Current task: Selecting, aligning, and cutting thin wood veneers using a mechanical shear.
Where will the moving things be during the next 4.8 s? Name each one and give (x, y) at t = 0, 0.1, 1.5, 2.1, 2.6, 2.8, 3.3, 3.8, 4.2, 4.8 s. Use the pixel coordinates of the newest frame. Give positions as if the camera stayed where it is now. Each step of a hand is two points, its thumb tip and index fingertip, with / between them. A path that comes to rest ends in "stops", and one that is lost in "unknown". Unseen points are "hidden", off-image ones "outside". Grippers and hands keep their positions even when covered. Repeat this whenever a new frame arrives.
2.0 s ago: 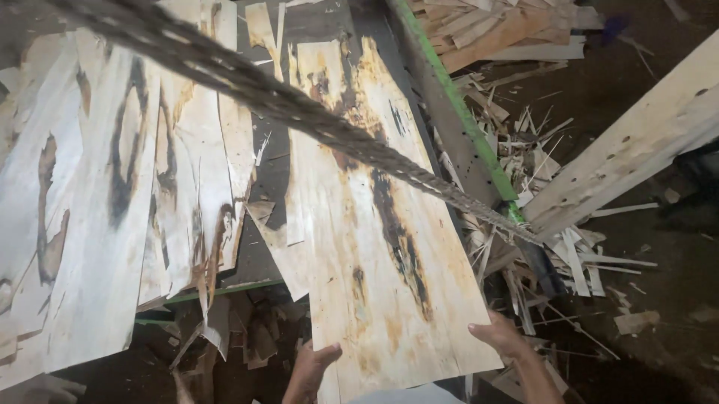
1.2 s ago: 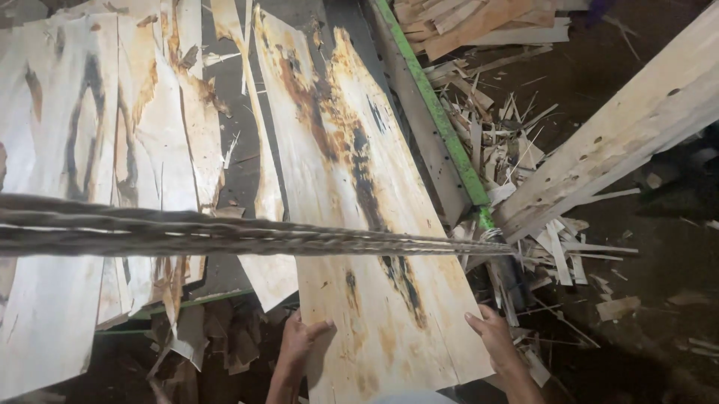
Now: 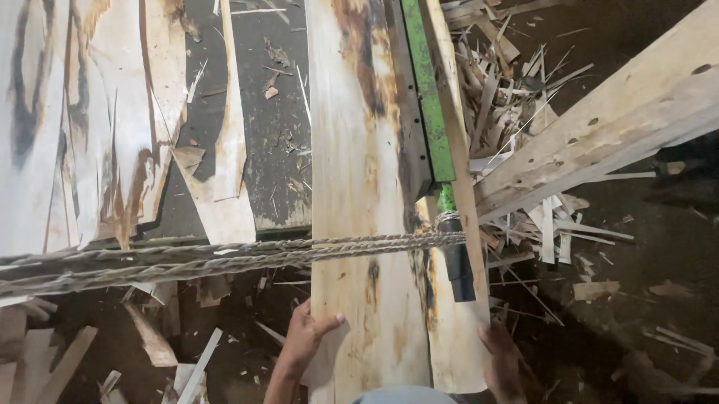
pale veneer sheet with dark stains: (362, 196) (361, 191) (353, 125) (346, 110) (354, 111) (357, 111) (342, 109) (326, 129) (328, 122) (319, 106)
green shear blade arm with black handle: (434, 129) (434, 129) (410, 85) (412, 78) (414, 86) (419, 88) (408, 88) (411, 103) (411, 98) (404, 90)
curled veneer offcut: (463, 208) (459, 201) hidden hidden hidden hidden (405, 208) stops
left hand: (340, 320)/(338, 300) (341, 311)/(339, 292) (357, 245)/(356, 233) (349, 209)/(345, 203) (356, 198)/(352, 192) (359, 185)/(355, 178) (347, 195)/(344, 185) (340, 245)/(318, 237) (381, 255)/(354, 225) (351, 233)/(350, 228)
right hand: (483, 330)/(474, 321) (478, 324)/(470, 317) (428, 257)/(438, 246) (434, 247)/(449, 221) (427, 242)/(443, 219) (439, 243)/(447, 214) (425, 244)/(437, 220) (422, 245)/(432, 226) (420, 246)/(433, 229) (419, 246)/(433, 223)

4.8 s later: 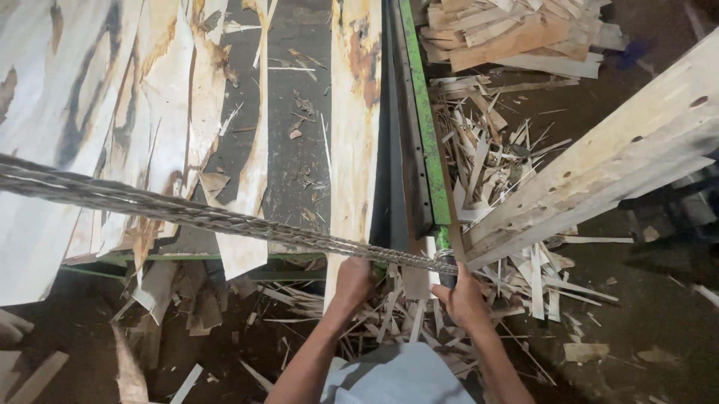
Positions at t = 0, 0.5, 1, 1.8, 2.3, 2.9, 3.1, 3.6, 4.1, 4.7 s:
pale veneer sheet with dark stains: (354, 151) (367, 181) (366, 183) (375, 187) (387, 186) (377, 187) (373, 188) (381, 185) (393, 175) (404, 177)
green shear blade arm with black handle: (429, 148) (434, 155) (438, 156) (438, 159) (436, 156) (438, 151) (438, 152) (440, 151) (453, 146) (444, 145)
left hand: (366, 268)/(366, 264) (349, 294)/(343, 263) (355, 296)/(347, 268) (364, 296)/(354, 270) (366, 296)/(358, 266) (364, 296)/(350, 264) (361, 296)/(344, 263) (370, 301)/(358, 270) (382, 328)/(370, 293) (403, 282)/(392, 257)
right hand: (432, 287)/(446, 267) (436, 288)/(448, 269) (438, 286)/(451, 270) (439, 286)/(449, 269) (439, 287)/(451, 270) (441, 286)/(451, 270) (441, 286)/(451, 272) (443, 284)/(454, 268) (464, 273)/(470, 264) (452, 280)/(458, 264)

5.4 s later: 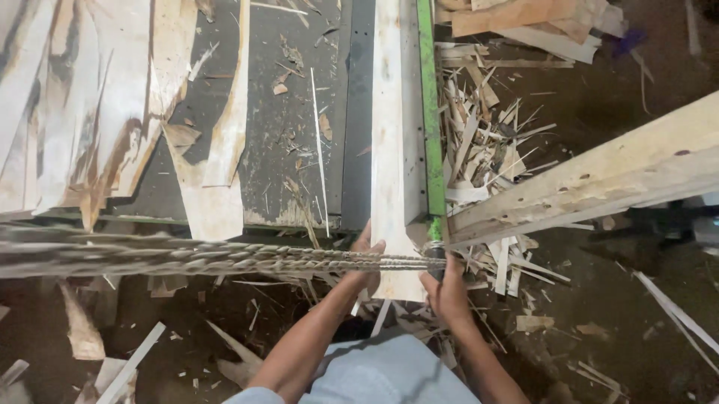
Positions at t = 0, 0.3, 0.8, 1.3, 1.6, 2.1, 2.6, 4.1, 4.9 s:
pale veneer sheet with dark stains: (389, 151) (390, 150) (391, 136) (391, 140) (393, 139) (386, 137) (363, 136) (307, 167) (223, 286)
green shear blade arm with black handle: (431, 140) (431, 139) (422, 143) (422, 142) (408, 132) (393, 131) (412, 150) (440, 154) (440, 154)
left hand: (383, 242)/(376, 217) (382, 232)/(374, 205) (389, 197)/(379, 174) (389, 198)/(370, 175) (392, 198)/(370, 176) (385, 194)/(367, 171) (360, 235)/(359, 235) (272, 112)/(269, 99) (195, 116)/(203, 102)
right hand: (421, 273)/(434, 253) (427, 272)/(438, 254) (430, 269)/(442, 251) (431, 267)/(441, 252) (437, 263)/(449, 246) (419, 267)/(431, 250) (434, 274)/(430, 268) unknown

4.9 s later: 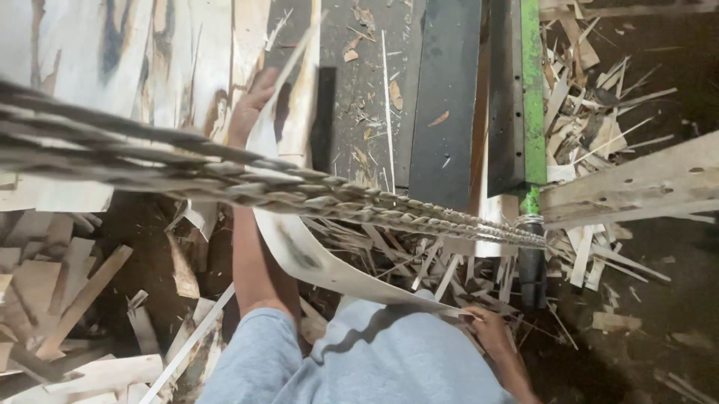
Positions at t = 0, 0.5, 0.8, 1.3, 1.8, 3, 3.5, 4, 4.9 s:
pale veneer sheet with dark stains: (294, 247) (269, 240) (310, 159) (464, 105) (355, 127) (237, 206) outside hidden hidden
left hand: (271, 86)/(277, 73) (311, 129)/(320, 126) (328, 146)/(333, 151) (247, 49)/(262, 52) (353, 142)/(352, 142) (155, 322)/(105, 304) outside (241, 294)/(231, 278) (424, 271)/(419, 252)
right hand: (469, 317)/(461, 312) (437, 295)/(426, 287) (435, 266)/(422, 248) (464, 261)/(459, 249) (456, 302)/(464, 293) (448, 265)/(448, 265) outside (355, 304)/(354, 289) (451, 279)/(456, 277)

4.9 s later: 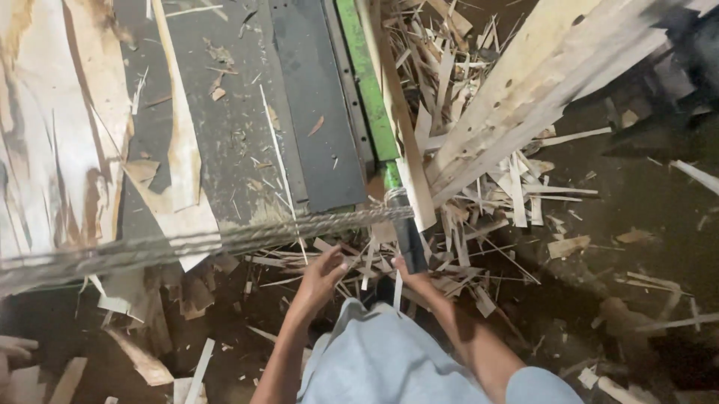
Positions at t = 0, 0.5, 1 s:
curled veneer offcut: (399, 112) (395, 124) (383, 108)
left hand: (345, 266)/(339, 248) (339, 315)/(334, 308) (317, 306)/(313, 301)
right hand: (395, 259)/(399, 255) (365, 213)/(365, 213) (376, 172)/(372, 172)

